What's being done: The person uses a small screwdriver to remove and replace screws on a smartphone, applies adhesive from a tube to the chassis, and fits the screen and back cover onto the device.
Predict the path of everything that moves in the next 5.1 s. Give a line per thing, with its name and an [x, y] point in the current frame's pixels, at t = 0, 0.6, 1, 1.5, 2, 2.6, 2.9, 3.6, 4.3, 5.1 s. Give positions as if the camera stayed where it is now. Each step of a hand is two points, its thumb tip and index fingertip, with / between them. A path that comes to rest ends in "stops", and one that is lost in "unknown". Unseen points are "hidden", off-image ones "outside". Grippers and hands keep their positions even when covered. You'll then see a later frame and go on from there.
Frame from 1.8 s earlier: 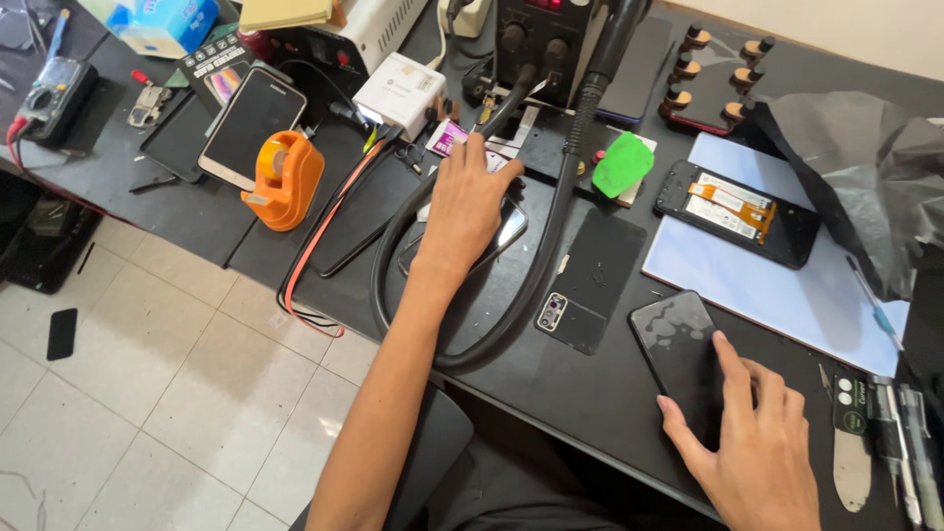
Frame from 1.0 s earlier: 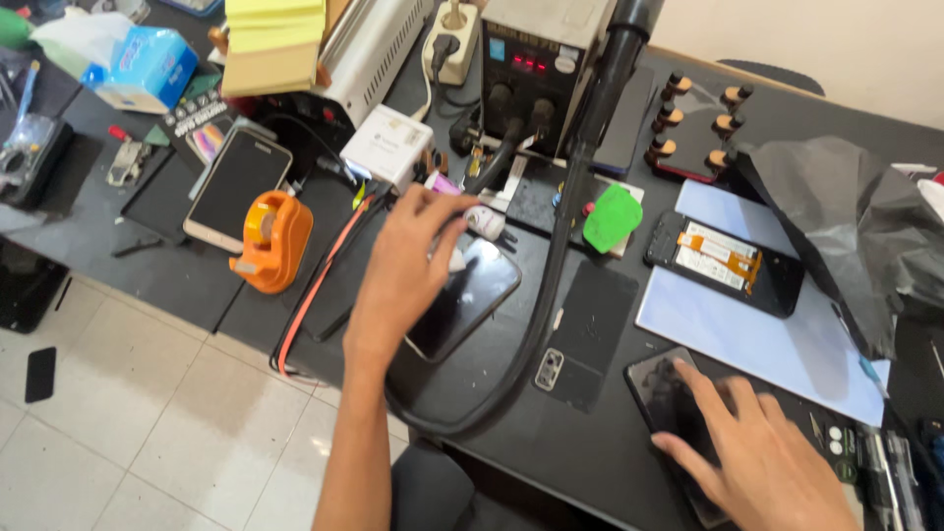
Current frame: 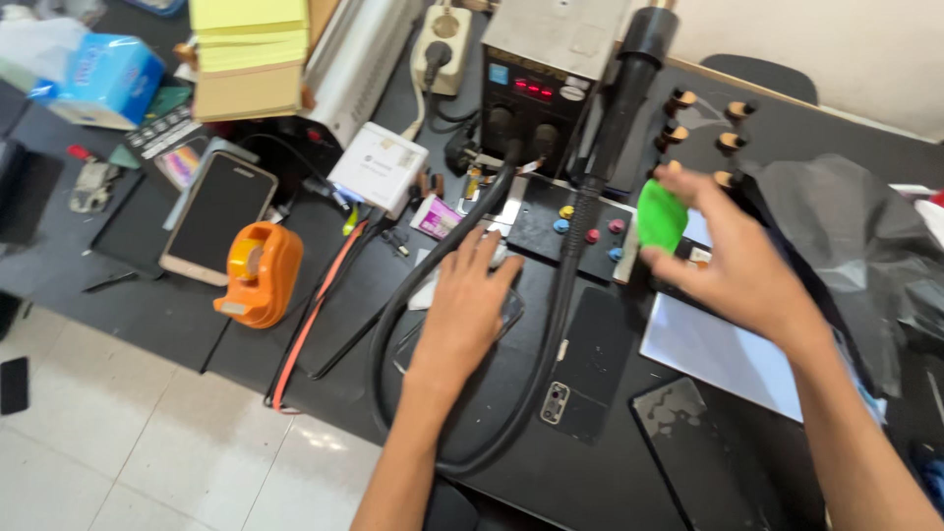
full purple and white glue tube: [456, 229] [459, 227] [464, 229] [461, 230] [461, 231] [472, 235] [514, 256] outside outside outside
green plastic pry card: [659, 217] [611, 236] stops
left hand: [491, 296]/[514, 257] [512, 277]/[523, 258] [514, 278]/[526, 260] [513, 282]/[523, 262] [515, 276]/[524, 259] [507, 295]/[528, 269] [541, 303]/[566, 286] outside outside outside
right hand: [644, 255]/[662, 172] [596, 274]/[610, 204] [599, 261]/[609, 209] [593, 239]/[602, 202] [603, 241]/[604, 210] [629, 274]/[625, 241] [654, 347]/[650, 310] outside/[802, 528] outside outside

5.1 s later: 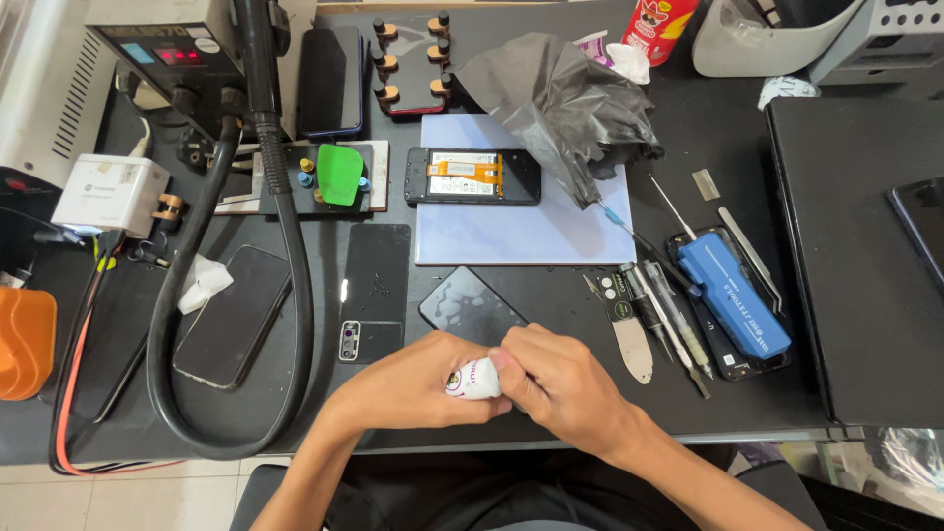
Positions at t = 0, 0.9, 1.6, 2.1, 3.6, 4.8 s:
full purple and white glue tube: [469, 381] [471, 352] [468, 347] [472, 352] [461, 332] [223, 247]
black plastic bag: [558, 106] [558, 106] [558, 106] [558, 106] [558, 106] [432, 40]
left hand: [498, 412]/[486, 401] [503, 377]/[478, 363] [494, 372]/[477, 351] [495, 376]/[473, 353] [476, 345]/[451, 314] [247, 254]/[206, 234]
right hand: [493, 360]/[517, 374] [500, 343]/[516, 332] [502, 380]/[503, 304] [508, 343]/[524, 335] [516, 312]/[538, 316] [416, 3]/outside

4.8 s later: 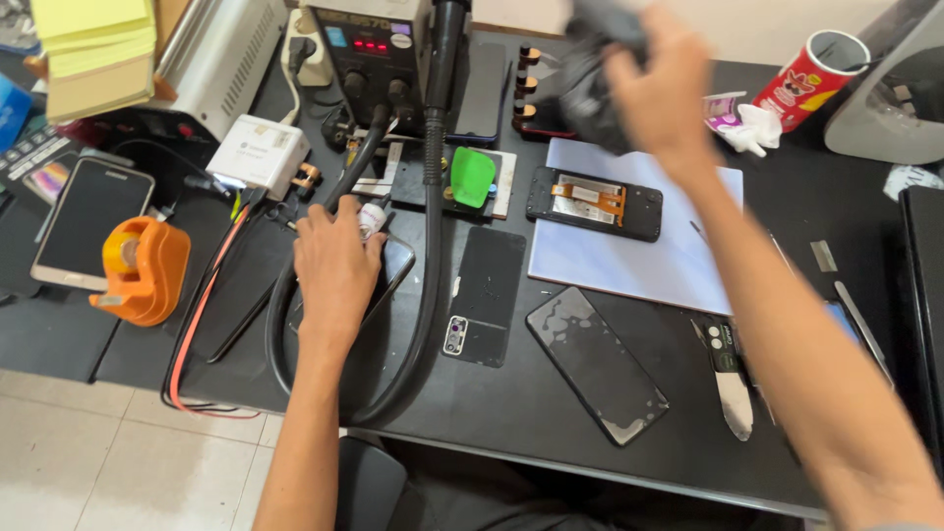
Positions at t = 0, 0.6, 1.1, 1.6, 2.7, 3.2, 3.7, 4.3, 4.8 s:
full purple and white glue tube: [363, 226] [357, 231] [356, 249] stops
crumpled purple and white glue tube: [724, 112] [739, 111] [766, 114] [645, 352] [633, 373] [666, 350] [790, 363] [763, 343] [763, 343]
small white glue cap with pin: hidden hidden hidden [683, 349] [663, 369] [785, 338] [814, 328] [780, 324] [669, 392]
black plastic bag: [602, 81] [547, 123] stops
left hand: [381, 236]/[353, 210] [363, 221]/[341, 194] [546, 284]/[541, 247] [609, 350]/[627, 320] [616, 392]/[595, 379] [637, 372]/[596, 338] [719, 399]/[702, 308] [607, 377]/[563, 266] [588, 358]/[557, 278]
right hand: [615, 49]/[630, 17] [716, 130]/[750, 117] [778, 148]/[788, 161] [689, 334]/[696, 382] [656, 369]/[654, 373] [761, 356]/[761, 337] [795, 338]/[798, 319] [759, 333]/[778, 320] [655, 411]/[660, 387]

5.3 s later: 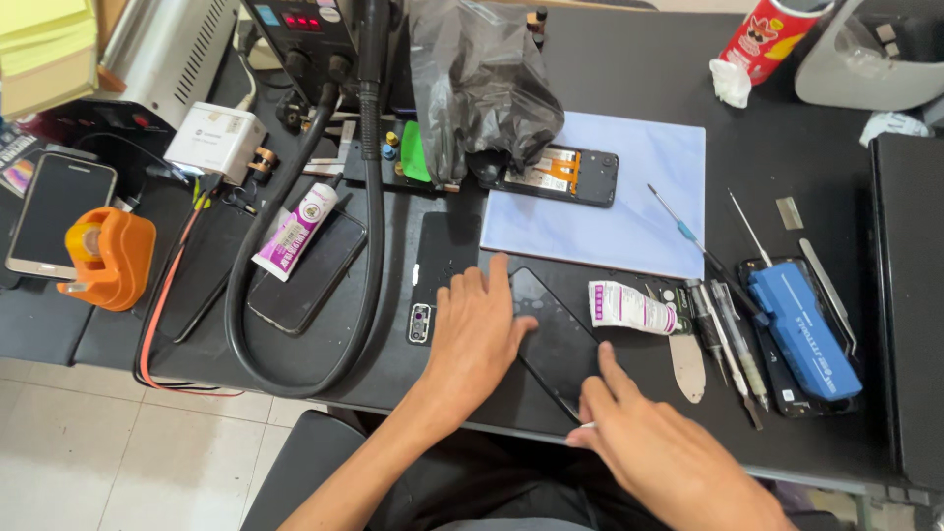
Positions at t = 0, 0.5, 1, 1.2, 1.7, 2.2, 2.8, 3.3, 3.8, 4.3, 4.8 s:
black smartphone with cracked screen: [550, 345] [555, 334] [539, 313] [579, 351] [541, 313] [508, 295] [509, 297] [506, 297] [499, 297] stops
small white glue cap with pin: [587, 426] [573, 428] [676, 350] [679, 345] [697, 340] [570, 371] [576, 375] [571, 374] [569, 372] [569, 365] [567, 364]
left hand: [528, 321]/[502, 262] [526, 310]/[508, 272] [557, 331]/[558, 294] [590, 375]/[602, 332] [544, 294]/[548, 291] [502, 253]/[534, 263] [508, 258]/[536, 261] [508, 259]/[533, 250] [507, 257]/[527, 245] [504, 256]/[524, 245] [502, 257]/[521, 241]
right hand: [573, 439]/[600, 421] [556, 440]/[586, 411] [652, 369]/[670, 352] [690, 365]/[683, 333] [697, 351]/[698, 326] [573, 383]/[574, 367] [577, 388]/[577, 372] [572, 390]/[575, 374] [571, 385]/[573, 372] [569, 379]/[573, 367] [567, 377]/[573, 367]

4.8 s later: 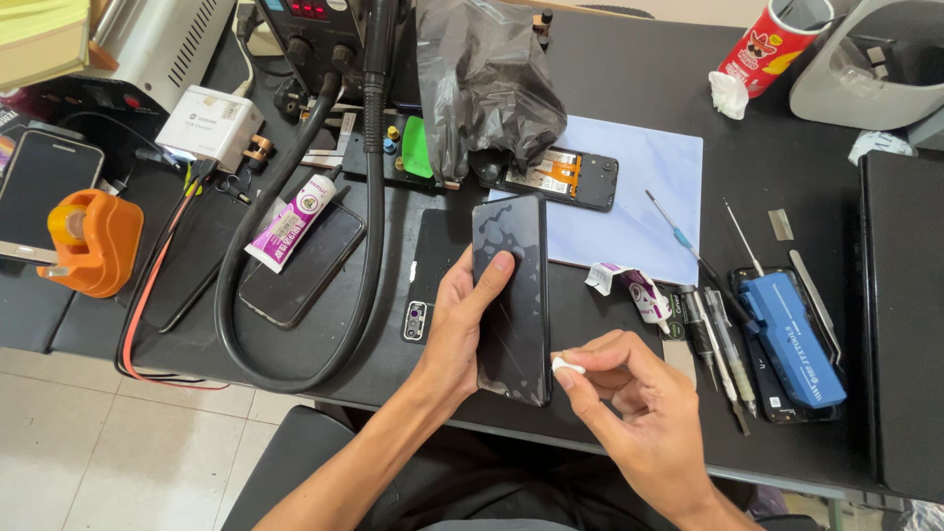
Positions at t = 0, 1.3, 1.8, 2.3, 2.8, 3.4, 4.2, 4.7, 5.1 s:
black smartphone with cracked screen: [512, 301] [563, 355] [545, 340] [557, 356] [558, 359] [557, 356] [552, 348] [551, 344] [549, 329]
crumpled purple and white glue tube: [634, 288] [628, 325] [548, 295] [564, 309] [562, 310] [562, 307] [568, 313] [566, 309] [661, 211]
small white glue cap with pin: [568, 366] [707, 350] [682, 326] [696, 339] [685, 338] [677, 336] [626, 339] [628, 331] [713, 241]
left hand: [507, 256]/[524, 240] [596, 347]/[595, 335] [539, 281]/[559, 294] [553, 293]/[576, 305] [554, 292]/[578, 305] [552, 292]/[577, 306] [567, 306]/[577, 315] [561, 299]/[567, 315] [551, 295]/[566, 302]
right hand: [568, 379]/[574, 369] [651, 323]/[652, 325] [671, 338]/[668, 311] [688, 345]/[693, 329] [679, 345]/[684, 328] [670, 345]/[674, 324] [619, 342]/[639, 330] [619, 337]/[636, 336] [711, 255]/[694, 273]

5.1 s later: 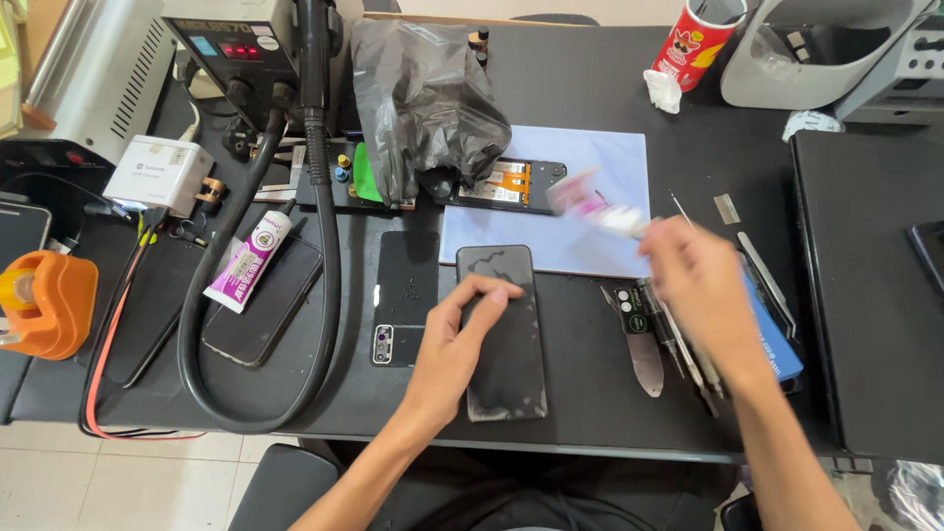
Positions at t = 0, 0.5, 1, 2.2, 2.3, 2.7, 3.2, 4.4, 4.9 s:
black smartphone with cracked screen: [501, 333] [500, 314] [474, 300] [479, 315] [479, 315] [471, 308] [472, 309] [272, 228] [399, 276]
crumpled purple and white glue tube: [596, 207] [699, 167] stops
small white glue cap with pin: [647, 230] [693, 207] stops
small SIM card tray: hidden hidden hidden hidden hidden [526, 350] [532, 353] [433, 243] hidden
left hand: [499, 300]/[516, 305] [501, 302]/[510, 290] [477, 292]/[482, 272] [481, 305]/[490, 300] [478, 303]/[485, 299] [471, 296]/[473, 297] [470, 296]/[473, 294] [218, 229]/[220, 195] [394, 264]/[396, 232]
right hand: [649, 243]/[637, 262] [637, 257]/[620, 248] [539, 351]/[523, 338] [534, 367]/[536, 348] [536, 360]/[531, 348] [528, 349]/[528, 346] [546, 342]/[525, 346] [403, 255]/[414, 245] [494, 318]/[484, 299]

